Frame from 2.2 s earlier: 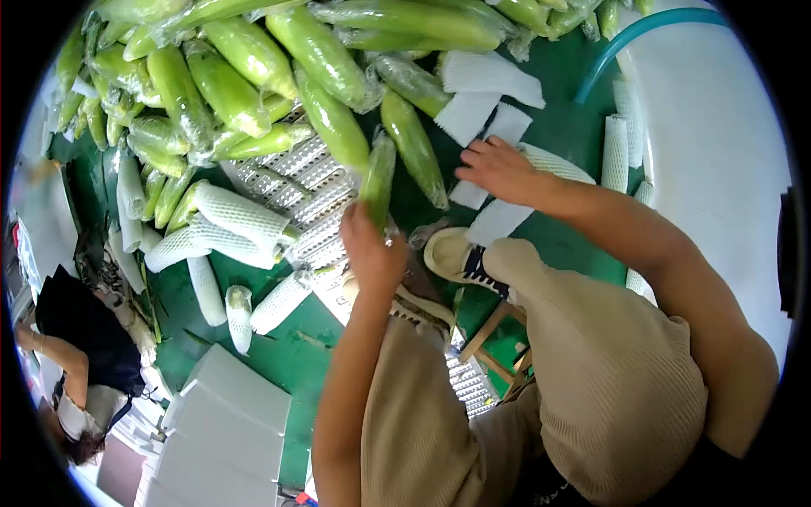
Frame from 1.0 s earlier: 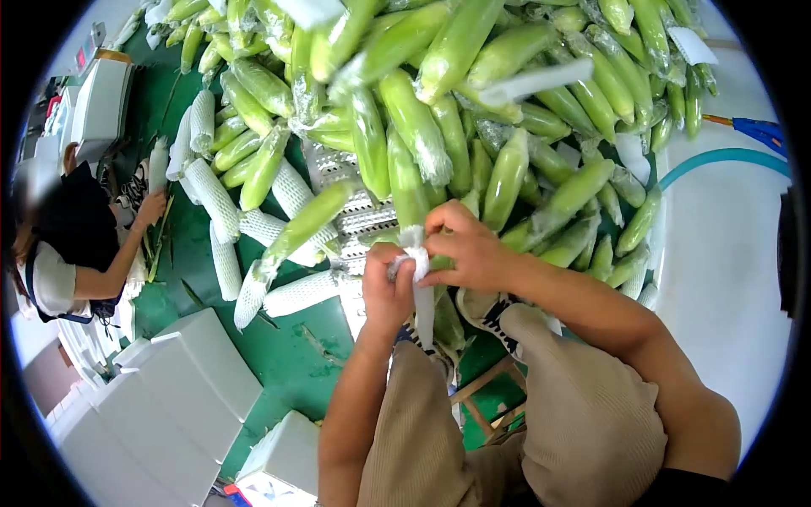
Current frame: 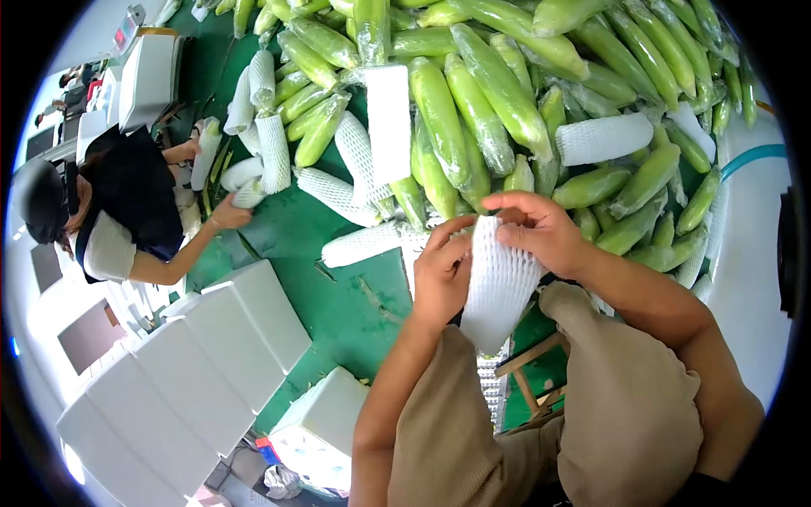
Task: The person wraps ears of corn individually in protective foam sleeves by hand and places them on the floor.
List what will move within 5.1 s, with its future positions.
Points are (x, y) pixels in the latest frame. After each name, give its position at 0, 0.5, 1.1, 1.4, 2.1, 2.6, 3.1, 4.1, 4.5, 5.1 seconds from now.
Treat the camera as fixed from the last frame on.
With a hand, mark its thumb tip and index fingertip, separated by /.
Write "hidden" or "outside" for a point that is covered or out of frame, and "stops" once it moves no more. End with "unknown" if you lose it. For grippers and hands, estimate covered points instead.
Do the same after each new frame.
white foam net sleeve: (498, 281) (474, 341) (442, 281) (449, 276) (279, 209) (279, 209) hidden hidden hidden hidden
plastic-wrapped ear of corn: hidden (451, 275) (445, 273) (447, 280) (282, 209) (282, 209) hidden hidden hidden hidden
white foam net sleeve: (388, 124) (388, 124) (388, 124) (388, 124) (451, 174) (452, 301) (431, 312) (351, 217) (305, 209) (307, 211)
plastic-wrapped ear of corn: hidden hidden hidden hidden hidden hidden hidden (356, 213) (305, 211) (314, 209)
white foam net sleeve: (603, 138) (603, 138) (603, 138) (603, 138) (603, 138) (603, 138) (603, 138) (603, 138) (603, 138) (573, 146)
left hand: (470, 253)/(481, 235) (478, 274)/(470, 242) (450, 250)/(444, 252) (457, 252)/(437, 228) (447, 212)/(444, 188) (419, 242)/(427, 242) (416, 288)/(421, 273) (333, 192)/(335, 187) (305, 213)/(295, 213) (451, 220)/(444, 201)
right hand: (498, 236)/(482, 217) (466, 235)/(451, 219) (472, 234)/(463, 225) (461, 233)/(456, 223) (445, 167)/(461, 122) (439, 217)/(447, 225) (432, 273)/(434, 270) (369, 183)/(370, 197) (332, 182)/(335, 168) (580, 158)/(565, 124)

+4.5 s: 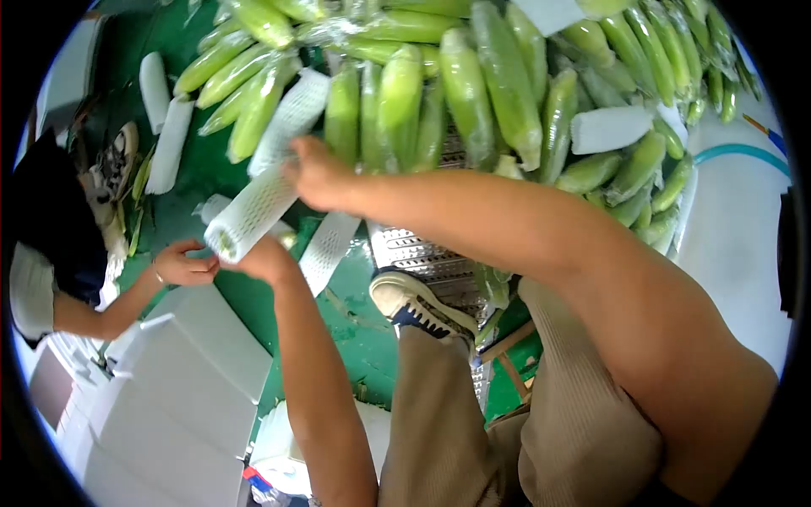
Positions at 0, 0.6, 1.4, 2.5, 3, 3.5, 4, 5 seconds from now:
white foam net sleeve: (612, 128) (588, 135) (415, 320) (394, 233) (497, 138) (406, 68) (210, 177) (210, 177)
plastic-wrapped ear of corn: (431, 127) (431, 127) (431, 127) (431, 127) (433, 103) (400, 70) (216, 176) (216, 176)
white foam net sleeve: (550, 13) (550, 13) (550, 13) (550, 13) (550, 13) (550, 13) outside (454, 299)
left hand: (251, 218)/(237, 219) (467, 222)/(462, 200) (420, 262)/(408, 260) (394, 198)/(394, 186) (392, 101)/(407, 102) (431, 66)/(424, 51) (376, 161)/(373, 159) (400, 270)/(394, 259)
right hand: (286, 175)/(287, 155) (601, 151)/(589, 113) (429, 294)/(413, 252) (420, 206)/(425, 199) (477, 73)/(465, 83) (463, 27)/(457, 19) outside (423, 271)/(430, 241)

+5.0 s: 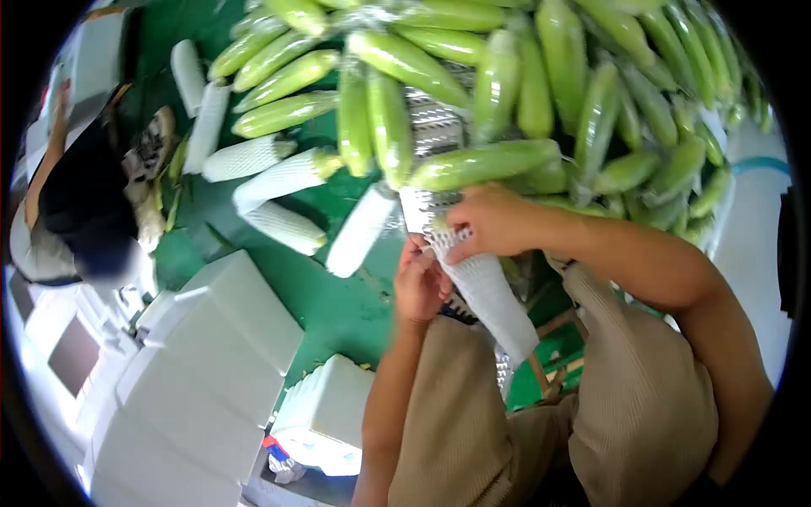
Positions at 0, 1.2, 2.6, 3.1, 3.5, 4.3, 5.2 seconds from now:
white foam net sleeve: (484, 289) (352, 216) (245, 204) stops
plastic-wrapped ear of corn: (484, 165) (349, 217) (252, 207) stops
white foam net sleeve: hidden hidden (695, 132) (655, 128) (666, 170) (507, 291) (462, 214)
white foam net sleeve: hidden hidden hidden hidden (657, 164) (532, 307) (573, 248)
left hand: (433, 257)/(428, 246) (364, 216)/(340, 214) (471, 261)/(467, 245) (479, 261)/(479, 251) (471, 256)/(465, 242) (440, 244)/(435, 235) (439, 238)/(444, 234)
right hand: (455, 260)/(464, 230) (389, 187)/(389, 179) (704, 198)/(705, 187) (661, 150)/(647, 135) (677, 176)/(678, 162) (471, 227)/(433, 220) (477, 216)/(484, 215)

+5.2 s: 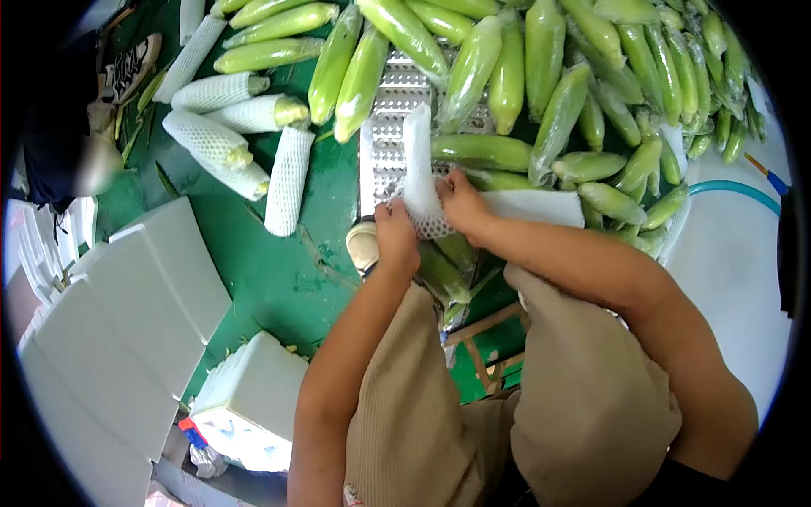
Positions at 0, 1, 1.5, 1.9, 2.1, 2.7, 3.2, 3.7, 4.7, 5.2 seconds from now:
white foam net sleeve: (422, 171) (415, 227) (187, 15) stops
plastic-wrapped ear of corn: (450, 247) (415, 236) (187, 16) stops
white foam net sleeve: (532, 209) (532, 209) (532, 209) (532, 209) (524, 148) (508, 209) (457, 208) (531, 148) (377, 176) (310, 159)
plastic-wrapped ear of corn: (442, 275) (442, 275) (442, 275) (449, 275) (439, 267) (420, 213) (409, 187) (433, 187) (370, 180) (312, 162)
left hand: (393, 198)/(398, 196) (396, 215)/(395, 213) (402, 232)/(382, 201) (428, 273)/(439, 242) (412, 250)/(421, 229) (458, 197)/(446, 170) (441, 178)/(427, 170) (434, 212)/(443, 178) (365, 191)/(359, 175) (363, 186)/(344, 170)
right hand: (435, 182)/(441, 184) (427, 196)/(435, 194) (382, 192)/(382, 172) (487, 236)/(466, 224) (504, 198)/(481, 177) (471, 206)/(442, 150) (472, 186)/(482, 165) (488, 152)/(450, 137) (390, 177)/(395, 152) (370, 185)/(369, 175)

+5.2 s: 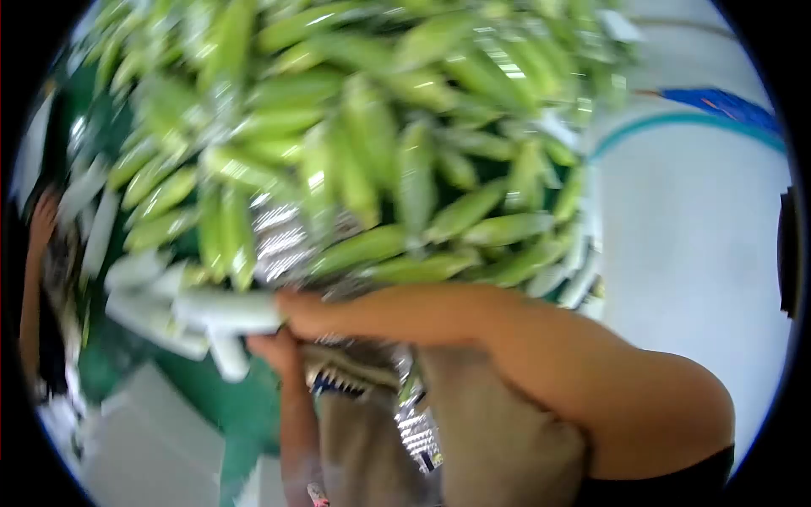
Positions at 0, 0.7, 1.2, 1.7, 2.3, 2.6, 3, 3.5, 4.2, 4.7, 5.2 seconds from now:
white foam net sleeve: (228, 312) (160, 255) stops
plastic-wrapped ear of corn: (232, 312) (170, 260) stops
white foam net sleeve: (558, 129) (558, 129) (556, 116) (382, 344) (395, 339) (420, 319) (464, 252) (377, 294) (202, 231) stops
plastic-wrapped ear of corn: (359, 250) (359, 250) (361, 255) (367, 246) (370, 249) (371, 250) (374, 252) (369, 285) (210, 241) stops
white foam net sleeve: (618, 25) (618, 25) (618, 25) (618, 25) (618, 25) (618, 25) (618, 25) (618, 25) (618, 25) (626, 27) (371, 325)
left hand: (279, 319)/(259, 310) (313, 327)/(301, 317) (346, 288)/(335, 254) (336, 295)/(323, 267) (370, 293)/(365, 264) (388, 276)/(377, 268) (426, 284)/(420, 256) (356, 280)/(345, 270) (338, 303)/(326, 289) (352, 392)/(342, 377) (338, 272)/(327, 250)
right hand: (280, 321)/(278, 310) (509, 129)/(516, 115) (564, 134)/(571, 124) (368, 319)/(329, 256) (393, 286)/(378, 277) (436, 283)/(448, 266) (426, 235)/(412, 218) (378, 243)/(375, 239) (469, 162)/(467, 146) (631, 57)/(635, 39) (371, 275)/(340, 250)

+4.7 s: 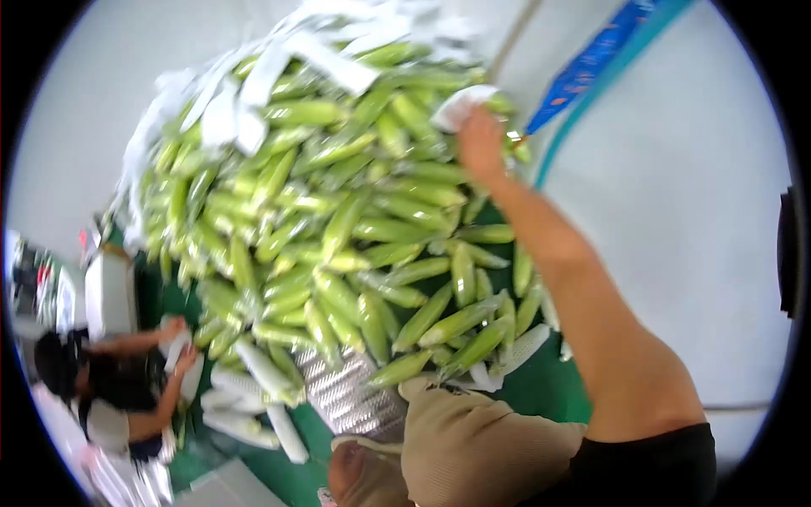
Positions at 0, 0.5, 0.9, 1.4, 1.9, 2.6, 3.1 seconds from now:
white foam net sleeve: (463, 106) (340, 402) (302, 350) (290, 323) (321, 390) (215, 337) hidden
plastic-wrapped ear of corn: (322, 332) (322, 332) (322, 332) (314, 322) (324, 393) (217, 339) hidden
left hand: (360, 452)/(355, 444) (326, 378)/(318, 368) (312, 343)/(309, 336) (302, 324)/(303, 324) (317, 393)/(317, 386) (346, 426)/(346, 423) outside
right hand: (468, 138)/(462, 119) (329, 376)/(320, 367) (314, 327)/(318, 323) (304, 302)/(307, 296) (324, 367)/(326, 365) (304, 376)/(302, 366) (514, 331)/(521, 328)

